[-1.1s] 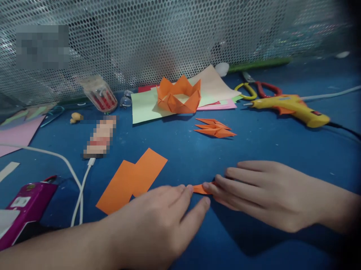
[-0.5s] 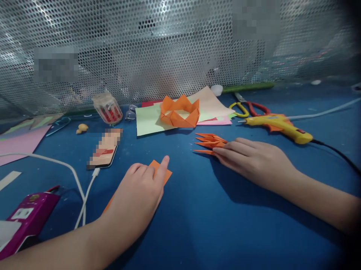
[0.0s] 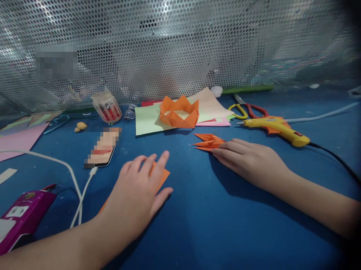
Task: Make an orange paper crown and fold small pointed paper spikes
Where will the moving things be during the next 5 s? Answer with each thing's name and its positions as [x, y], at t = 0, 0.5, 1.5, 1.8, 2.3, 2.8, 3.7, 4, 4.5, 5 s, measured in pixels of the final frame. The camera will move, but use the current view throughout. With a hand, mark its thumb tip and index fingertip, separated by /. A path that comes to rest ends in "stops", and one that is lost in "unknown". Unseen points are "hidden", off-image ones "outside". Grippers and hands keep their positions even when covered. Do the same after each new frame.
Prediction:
orange paper rectangle: [155, 178] [157, 180] [192, 204] [196, 208] [196, 183] [202, 193] [189, 188] stops
orange paper rectangle: [104, 207] [108, 203] [147, 185] [152, 179] stops
left hand: [161, 182]/[166, 158] [162, 179]/[156, 156] [200, 212]/[208, 189] [207, 222]/[207, 194] [183, 189]/[195, 181] [195, 192]/[197, 196] [180, 196]/[185, 195] [179, 199]/[187, 195] [177, 201]/[186, 195] [180, 196]/[186, 194]
right hand: [217, 154]/[214, 156] [219, 170]/[211, 174] [218, 199]/[217, 208] [226, 214]/[214, 216] [217, 173]/[216, 183] [214, 197]/[214, 204] [204, 184]/[188, 190] [202, 183]/[187, 189] [201, 183]/[184, 186] [203, 182]/[190, 189]

